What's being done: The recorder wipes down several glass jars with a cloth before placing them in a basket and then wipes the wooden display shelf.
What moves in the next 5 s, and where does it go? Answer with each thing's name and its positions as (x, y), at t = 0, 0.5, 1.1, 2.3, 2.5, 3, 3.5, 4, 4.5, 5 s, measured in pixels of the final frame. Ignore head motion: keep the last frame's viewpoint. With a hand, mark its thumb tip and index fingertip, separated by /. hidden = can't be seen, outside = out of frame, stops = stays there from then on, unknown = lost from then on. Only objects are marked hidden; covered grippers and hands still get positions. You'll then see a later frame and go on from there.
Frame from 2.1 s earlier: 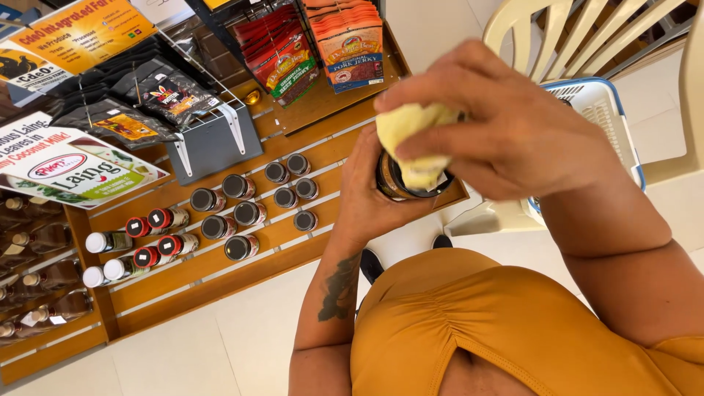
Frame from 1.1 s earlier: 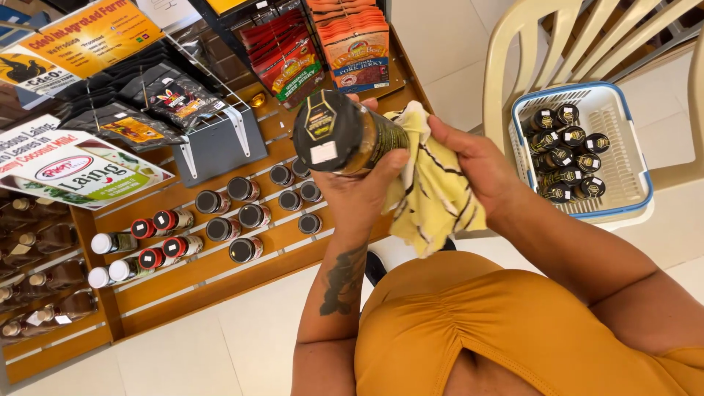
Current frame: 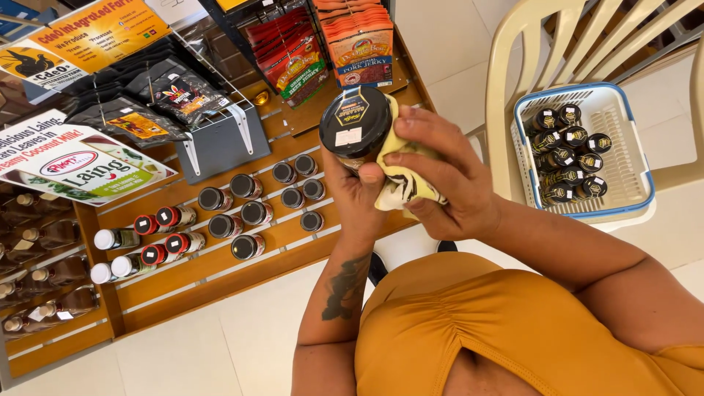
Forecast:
glass jar with black lid: (359, 130) (396, 152) (428, 189) (404, 146) (407, 156) (406, 161) (415, 169) (369, 148) (370, 138) (373, 146)
yellow patterned cloth: (405, 171) (473, 134) (420, 162) (461, 192) (466, 204) (468, 202) (473, 207) (452, 143) (411, 183) (433, 162)
left hand: (367, 170)/(348, 117) (434, 177)/(379, 121) (454, 198)/(426, 142) (449, 183)/(382, 114) (463, 198)/(380, 120) (469, 210)/(394, 118) (462, 213)/(401, 124) (428, 192)/(352, 122) (336, 221)/(354, 114) (392, 184)/(356, 119)
right hand: (408, 200)/(390, 156) (493, 91)/(457, 80) (441, 173)/(405, 157) (456, 109)/(430, 129) (452, 117)/(425, 139) (448, 124)/(425, 137) (451, 123)/(430, 130) (476, 107)/(453, 96) (394, 211)/(392, 173) (438, 117)/(410, 117)

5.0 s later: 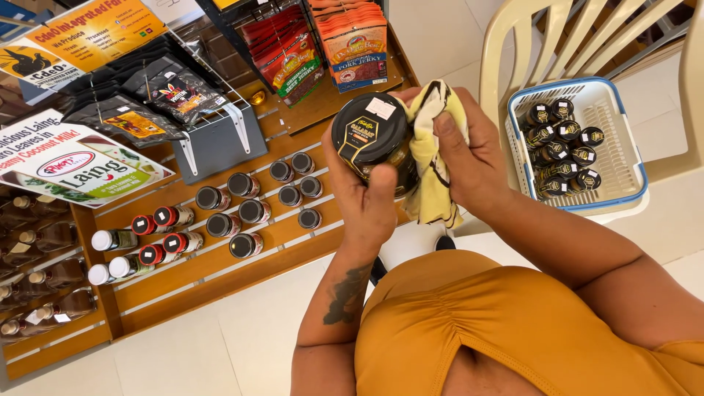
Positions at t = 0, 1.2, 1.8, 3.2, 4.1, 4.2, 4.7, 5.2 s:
glass jar with black lid: (373, 136) (370, 135) (343, 135) (368, 138) (347, 145) (347, 143) (333, 150) (338, 141)
yellow patterned cloth: (433, 152) (446, 174) (410, 178) (427, 154) (426, 178) (433, 163) (410, 186) (408, 185)
left hand: (392, 174)/(355, 110) (431, 158)/(343, 112) (356, 169)/(300, 115) (411, 188)/(343, 106) (397, 163)/(329, 121) (391, 162)/(329, 121) (323, 171)/(307, 122) (386, 167)/(307, 118)
right hand: (439, 106)/(410, 107) (443, 128)/(416, 129) (404, 182)/(397, 132) (435, 149)/(404, 113) (418, 165)/(404, 148) (448, 141)/(429, 124) (401, 178)/(393, 143) (420, 152)/(406, 136)

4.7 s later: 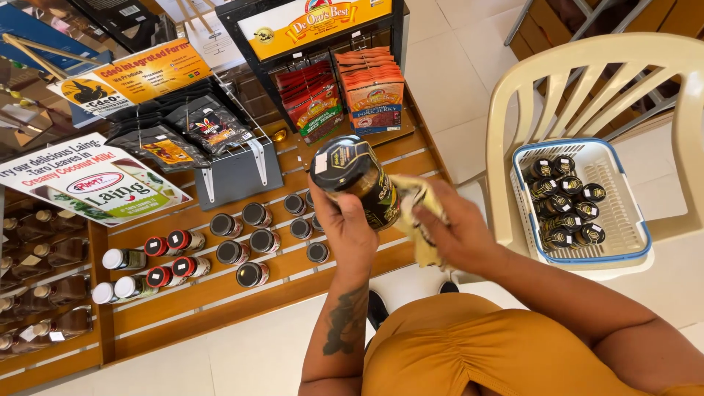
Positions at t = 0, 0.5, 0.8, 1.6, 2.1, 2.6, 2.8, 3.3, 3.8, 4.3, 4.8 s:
glass jar with black lid: (354, 181) (360, 174) (380, 182) (390, 190) (394, 192) (396, 191) (396, 191) (400, 192) stops
yellow patterned cloth: (420, 218) (418, 218) (437, 223) (445, 220) (452, 227) (453, 224) (454, 224) (458, 224) stops
left hand: (345, 199)/(332, 156) (401, 198)/(332, 153) (436, 216)/(364, 153) (438, 219)/(377, 151) (447, 230)/(374, 154) (446, 219)/(378, 150) (448, 219)/(383, 151) (448, 221)/(388, 154) stops
right hand: (413, 210)/(407, 179) (429, 188)/(416, 174) (430, 174)/(415, 175) (433, 169)/(417, 172) (441, 170)/(420, 174) (442, 168)/(423, 174) (443, 168)/(423, 173) (445, 168)/(425, 174) stops

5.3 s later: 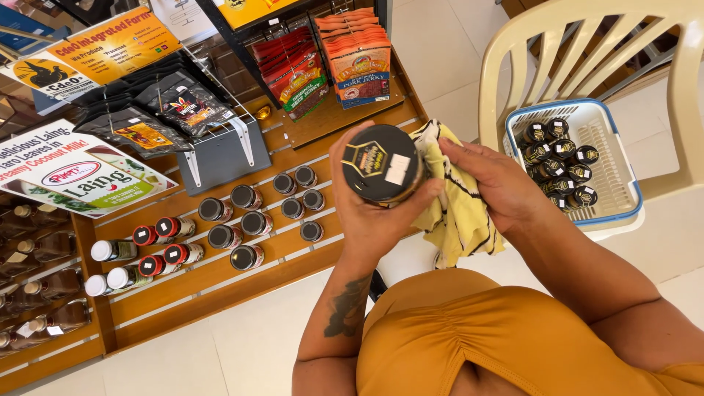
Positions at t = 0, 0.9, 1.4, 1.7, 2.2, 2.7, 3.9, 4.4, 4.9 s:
glass jar with black lid: (383, 166) (514, 179) (595, 197) (603, 192) (601, 162) (594, 153) (567, 159) stops
yellow patterned cloth: (455, 201) (567, 195) (625, 212) (631, 206) (619, 179) (604, 167) (598, 190) (590, 210) (498, 206)
left hand: (444, 188)/(368, 128) (529, 206)/(511, 152) (602, 236)/(597, 178) (607, 228)/(596, 169) (583, 189)/(580, 137) (559, 177)/(572, 145) (553, 185)/(565, 155) (584, 207)/(580, 192) (497, 205)/(487, 186)
right hand: (452, 145)/(433, 154) (523, 217)/(558, 162) (580, 214)/(632, 179) (596, 207)/(639, 179) (589, 178)/(627, 159) (580, 171)/(615, 150) (587, 182)/(611, 173) (586, 204)/(592, 194) (504, 208)/(501, 196)

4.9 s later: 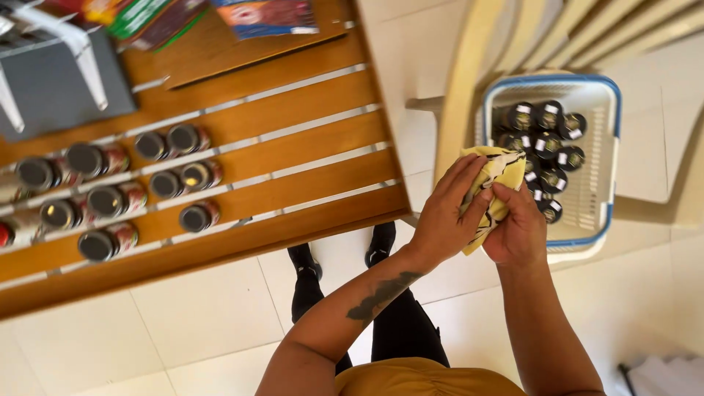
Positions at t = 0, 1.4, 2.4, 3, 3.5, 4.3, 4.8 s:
yellow patterned cloth: (492, 187) (328, 164) (383, 146) (331, 144) (311, 145) (327, 131) (312, 131)
left hand: (490, 191)/(486, 157) (301, 152)/(311, 129) (336, 151)/(331, 127) (289, 152)/(288, 140) (294, 143)/(297, 132) (360, 189)/(308, 105) (255, 111)/(307, 106)
right hand: (499, 188)/(500, 168) (337, 156)/(343, 127) (427, 131)/(427, 111) (380, 136)/(372, 118) (322, 162)/(329, 135) (361, 101)/(355, 100) (301, 214)/(307, 149)

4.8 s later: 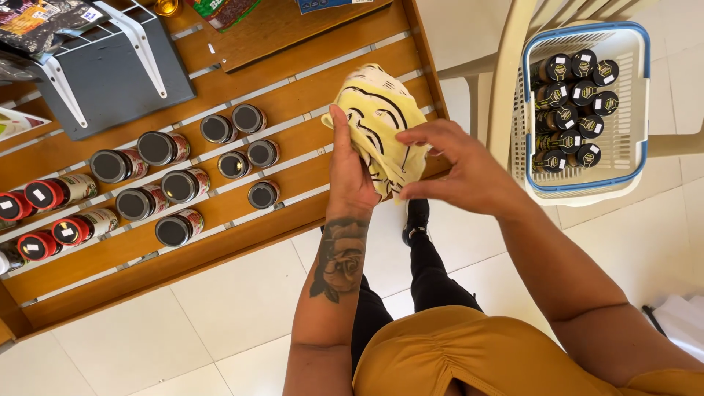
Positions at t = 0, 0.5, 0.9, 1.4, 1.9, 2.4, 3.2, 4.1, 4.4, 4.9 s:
yellow patterned cloth: (381, 126) (374, 123) (388, 136) (415, 123) (416, 93) (365, 137) (361, 104) (349, 86) (375, 113) (362, 137)
left hand: (330, 112)/(369, 104) (327, 120)/(346, 108) (347, 128)/(359, 120) (400, 138)/(342, 77) (352, 138)/(353, 120) (353, 128)/(351, 118) (328, 118)/(324, 103) (286, 119)/(282, 92) (325, 174)/(329, 154) (372, 161)/(364, 137)
right hand: (400, 200)/(399, 139) (418, 123)/(409, 121) (405, 119)/(395, 115) (424, 100)/(409, 98) (490, 31)/(484, 14) (386, 157)/(384, 130) (414, 95)/(408, 87) (431, 70)/(425, 58) (434, 133)/(424, 128) (397, 143)/(389, 121)

